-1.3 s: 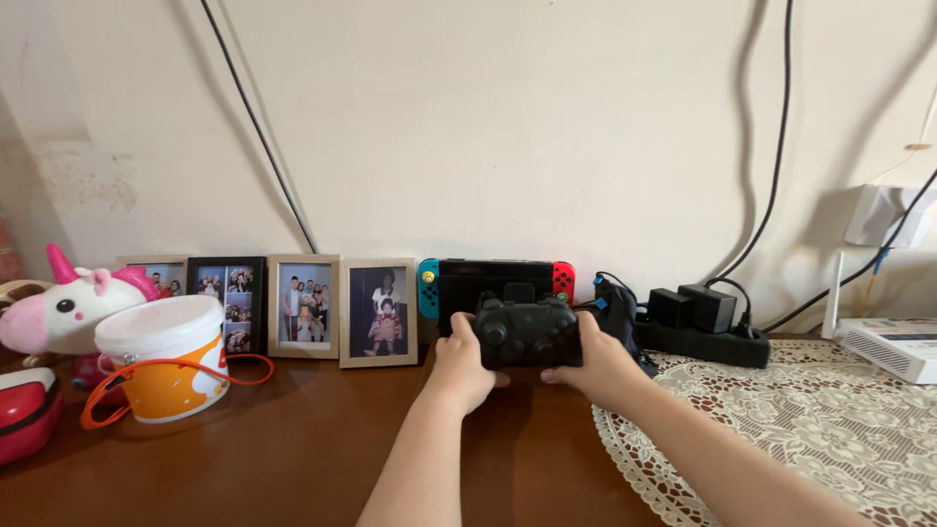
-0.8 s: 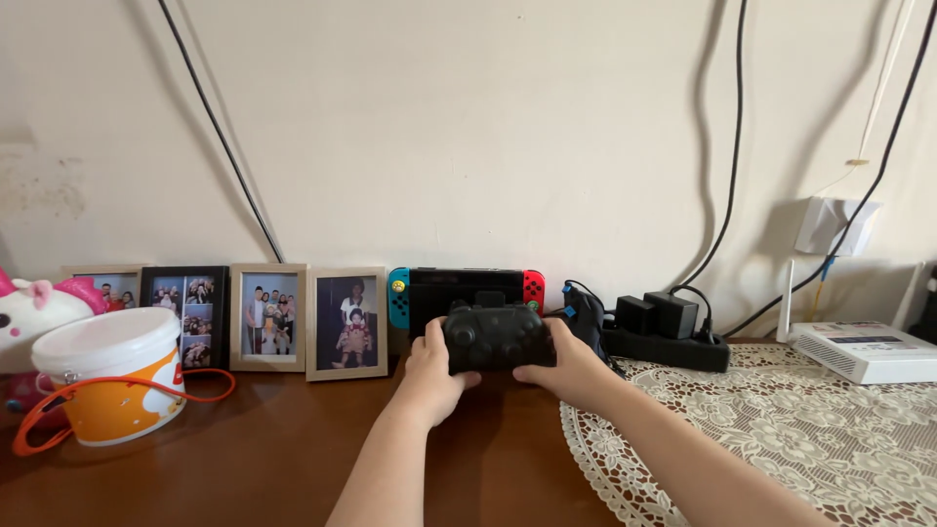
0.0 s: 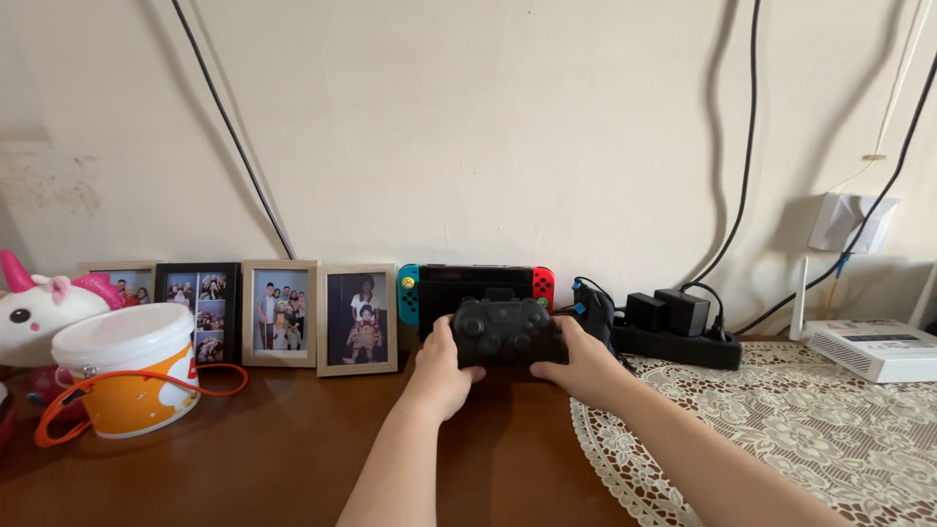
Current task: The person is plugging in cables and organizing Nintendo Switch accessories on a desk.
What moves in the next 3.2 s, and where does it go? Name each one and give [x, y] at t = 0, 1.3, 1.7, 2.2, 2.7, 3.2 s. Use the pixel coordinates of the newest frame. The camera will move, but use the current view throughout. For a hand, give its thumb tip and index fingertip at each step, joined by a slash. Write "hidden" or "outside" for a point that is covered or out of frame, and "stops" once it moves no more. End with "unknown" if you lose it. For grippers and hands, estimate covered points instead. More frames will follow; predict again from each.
left hand: [482, 373]/[454, 319] [463, 368]/[446, 319] [474, 369]/[439, 322] [448, 366]/[449, 325] [465, 364]/[441, 315] [477, 335]/[417, 305]
right hand: [532, 370]/[549, 323] [529, 369]/[550, 322] [530, 371]/[552, 323] [531, 369]/[550, 323] [529, 368]/[549, 325] [566, 332]/[585, 296]

